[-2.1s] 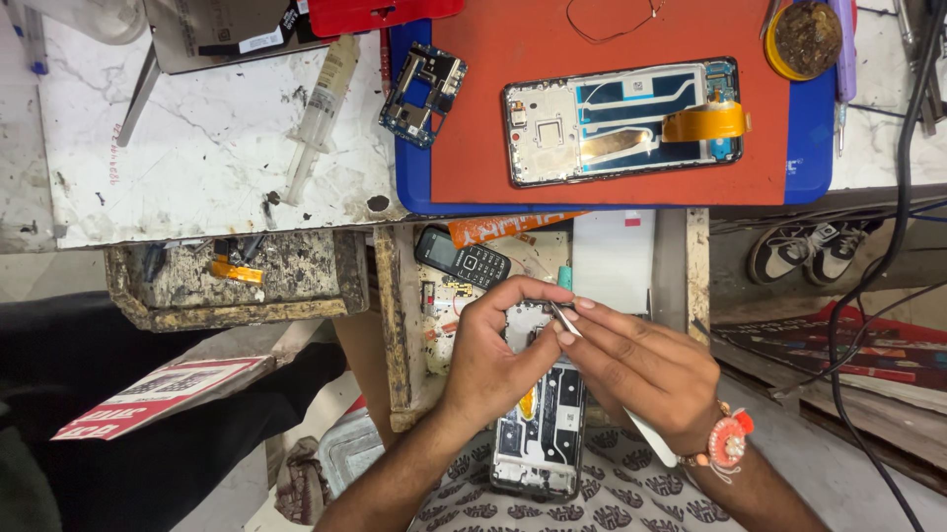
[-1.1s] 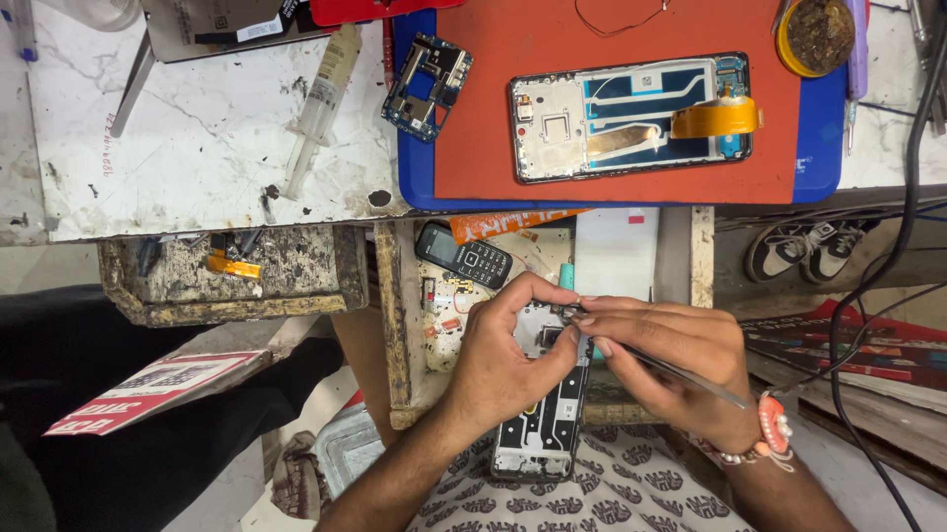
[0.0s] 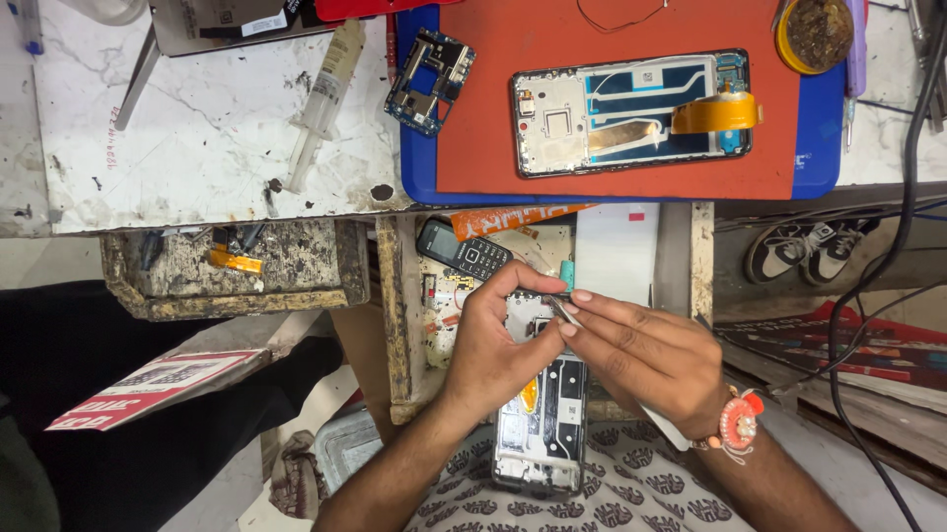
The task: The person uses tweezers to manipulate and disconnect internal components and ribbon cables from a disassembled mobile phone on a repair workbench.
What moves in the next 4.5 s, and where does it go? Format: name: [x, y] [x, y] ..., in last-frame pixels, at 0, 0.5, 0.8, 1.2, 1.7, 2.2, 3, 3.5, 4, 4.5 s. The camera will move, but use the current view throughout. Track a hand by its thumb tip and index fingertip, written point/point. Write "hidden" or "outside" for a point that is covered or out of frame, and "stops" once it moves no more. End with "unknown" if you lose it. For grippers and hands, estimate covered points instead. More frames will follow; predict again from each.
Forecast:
phone midframe with black and silver panel: [542, 395] [538, 390] [537, 393] [534, 395] [533, 396] [536, 394] [559, 348] [655, 417] [570, 296] [517, 263]
silver metal tweezers: [623, 377] [642, 374] [655, 362] [650, 366] [645, 366] [643, 364] [655, 399] [731, 348] [836, 367] [717, 377]
left hand: [565, 321]/[559, 294] [567, 326]/[559, 299] [570, 331]/[562, 302] [573, 332]/[563, 306] [571, 328]/[561, 307] [569, 330]/[561, 306] [527, 282]/[516, 262] [554, 344]/[621, 379] [541, 341]/[584, 277] [519, 322]/[474, 244]
right hand: [574, 334]/[567, 321] [596, 342]/[581, 325] [595, 341]/[584, 322] [595, 351]/[582, 332] [583, 347]/[577, 334] [592, 346]/[577, 329] [610, 377]/[612, 340] [681, 381]/[641, 373] [779, 344]/[791, 321] [644, 352]/[668, 350]

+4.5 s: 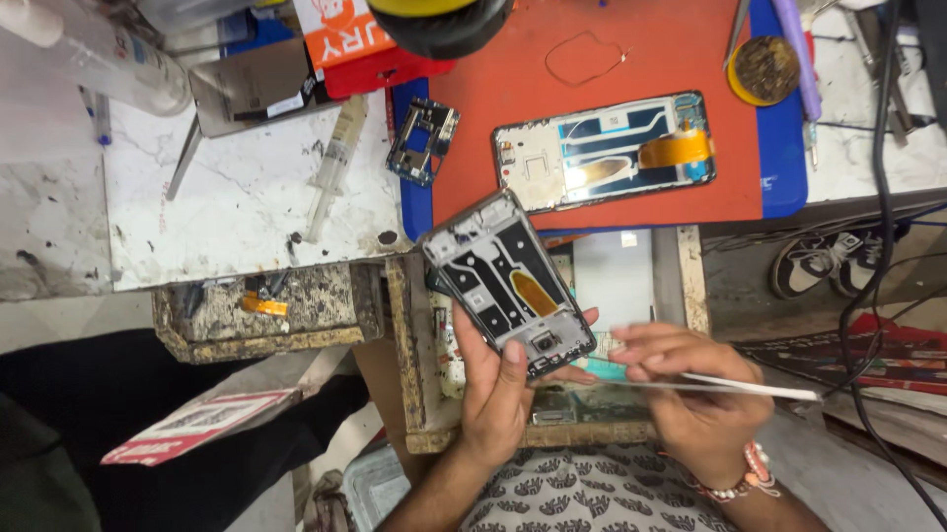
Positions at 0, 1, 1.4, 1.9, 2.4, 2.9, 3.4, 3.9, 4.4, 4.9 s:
phone midframe with black and silver panel: [509, 287] [497, 298] [492, 298] [506, 302] [501, 303] [515, 306] [512, 306] [513, 310] [505, 291] [497, 274]
silver metal tweezers: [703, 386] [678, 370] [668, 376] [659, 339] [661, 357] [648, 336] [648, 336] [646, 340] [657, 358] [706, 323]
left hand: [512, 340]/[470, 272] [557, 372]/[529, 296] [546, 371]/[519, 297] [554, 377]/[530, 305] [554, 374]/[528, 306] [563, 377]/[546, 311] [561, 381]/[539, 313] [565, 383]/[541, 315] [552, 365]/[531, 292] [530, 347]/[521, 273]
right hand: [634, 364]/[655, 361] [621, 360]/[634, 358] [613, 363]/[622, 359] [613, 350]/[615, 339] [610, 357]/[612, 345] [608, 350]/[604, 339] [611, 350]/[612, 339] [608, 354]/[606, 342] [615, 373]/[608, 357] [654, 338]/[650, 330]

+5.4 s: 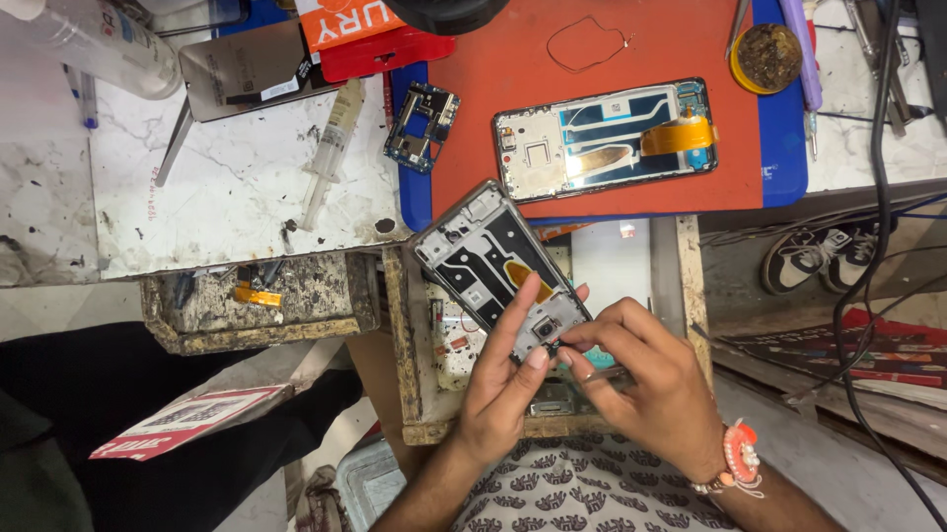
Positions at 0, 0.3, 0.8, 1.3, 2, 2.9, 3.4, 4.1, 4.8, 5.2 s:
phone midframe with black and silver panel: [502, 273] [505, 277] [511, 281] [515, 273] [494, 271] [453, 273] [453, 274] [456, 270] stops
silver metal tweezers: [607, 374] [602, 369] [583, 399] [603, 419] [668, 339] [611, 226] [527, 148] [533, 158] [539, 165] [755, 212]
left hand: [540, 352]/[535, 282] [543, 356]/[536, 286] [548, 358]/[538, 287] [549, 350]/[535, 278] [558, 353]/[556, 327] [514, 326]/[525, 306] [513, 321]/[521, 297] [515, 325]/[520, 297] [516, 323]/[521, 295] [513, 327]/[513, 298]
right hand: [567, 360]/[569, 337] [573, 362]/[571, 346] [601, 371]/[574, 350] [593, 374]/[577, 360] [591, 340]/[594, 326] [576, 224]/[567, 204] [527, 164]/[512, 140] [541, 163]/[515, 132] [548, 173]/[520, 146] [719, 142]/[627, 183]

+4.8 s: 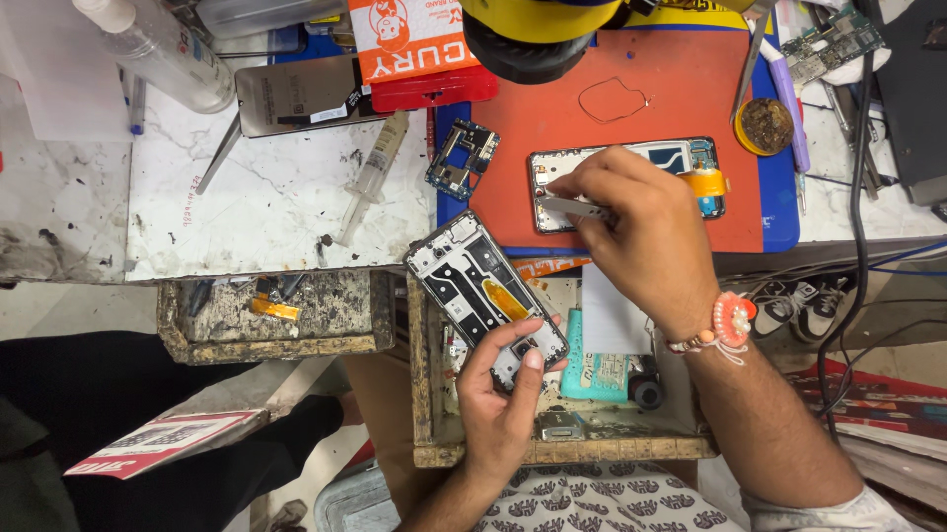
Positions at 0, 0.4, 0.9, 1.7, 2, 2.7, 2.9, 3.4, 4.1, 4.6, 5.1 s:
phone midframe with black and silver panel: [485, 299] [490, 297] [681, 335] [666, 67] [628, 87] stops
silver metal tweezers: [573, 207] [774, 262] [789, 262] [762, 60] [717, 79] [720, 267] [655, 253] [623, 245] stops
left hand: [536, 353]/[541, 327] [532, 357]/[532, 329] [594, 429]/[552, 306] [566, 244]/[542, 154] [563, 248]/[540, 165] [562, 250]/[540, 203] [562, 253]/[541, 203] [559, 251]/[541, 201] [558, 249]/[538, 207] stops
right hand: [580, 215]/[557, 189] [743, 200]/[656, 229] [716, 284]/[686, 250] [695, 93]/[701, 80] [671, 112]/[705, 84] [694, 262]/[656, 254] [598, 242]/[618, 232] [588, 233]/[595, 221] stops

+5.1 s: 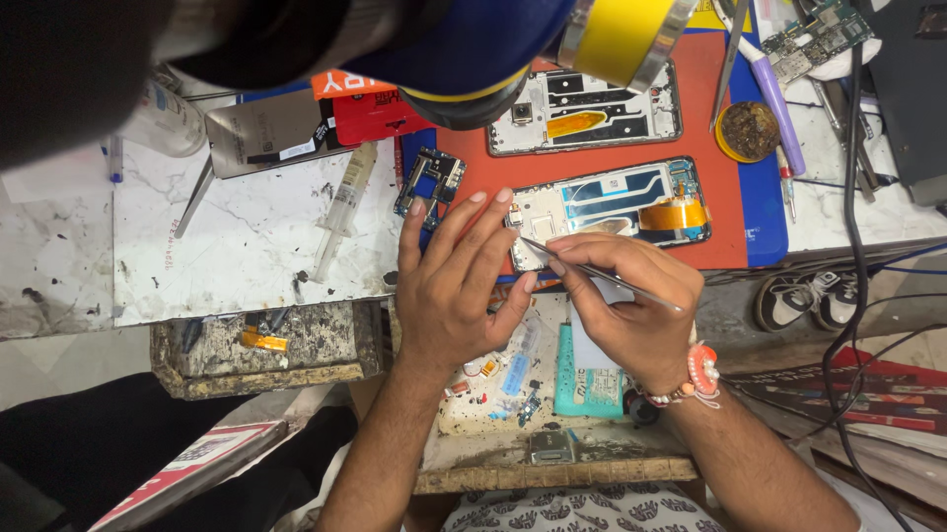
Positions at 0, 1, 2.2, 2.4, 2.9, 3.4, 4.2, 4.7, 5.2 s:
silver metal tweezers: [601, 273] [597, 274] [584, 273] [584, 275] [593, 279] [588, 283] [595, 289] [586, 294] [587, 290]
right hand: [557, 261]/[565, 250] [555, 260]/[564, 248] [550, 262]/[552, 248] [550, 262]/[552, 248] [552, 263]/[564, 257] [550, 265]/[562, 259] [553, 270]/[565, 260] [569, 283]/[559, 275] [572, 271]/[563, 273]

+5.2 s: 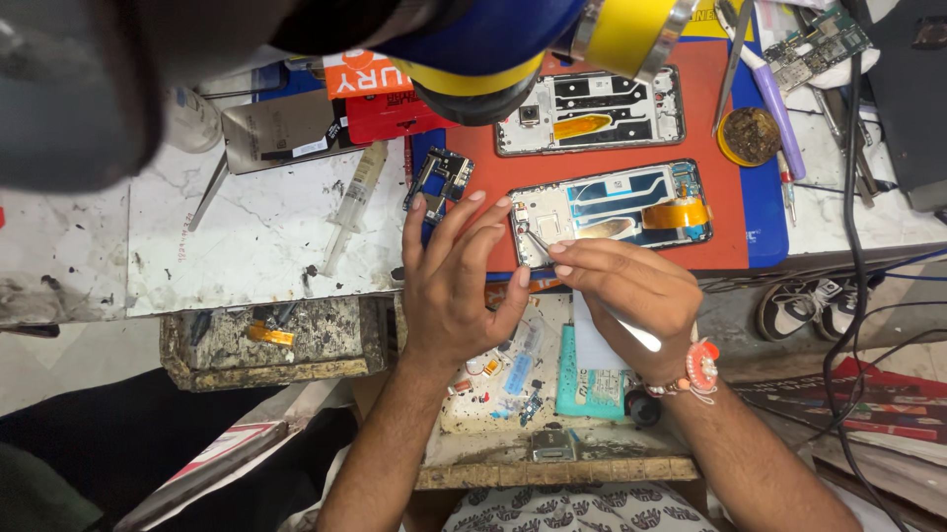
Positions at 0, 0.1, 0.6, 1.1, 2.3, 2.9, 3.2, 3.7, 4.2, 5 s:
phone midframe with black and silver panel: [589, 112] [589, 112] [589, 112] [589, 112] [589, 112] [595, 105] [660, 92] [673, 326] [539, 387] [573, 419]
silver metal tweezers: [592, 290] [592, 290] [574, 223] [587, 227] [792, 117] [674, 72] [773, 75] hidden hidden [681, 475]
tiny ring-shaped phone component: [524, 228] [523, 228] [519, 164] [535, 166] hidden hidden hidden [489, 169] stops
left hand: [521, 264]/[498, 230] [521, 264]/[499, 231] [519, 264]/[502, 236] [515, 264]/[503, 239] [545, 264]/[483, 182] [547, 257]/[498, 187] [541, 256]/[500, 184] [571, 365]/[562, 264] [561, 396]/[559, 335] [590, 445]/[591, 389]
right hand: [577, 271]/[568, 272] [576, 272]/[567, 272] [560, 219]/[548, 200] [565, 224]/[564, 202] [794, 126]/[776, 116] [654, 147]/[663, 79] [709, 157]/[747, 76] [707, 398]/[768, 377] [632, 448]/[645, 417] [611, 440]/[629, 426]

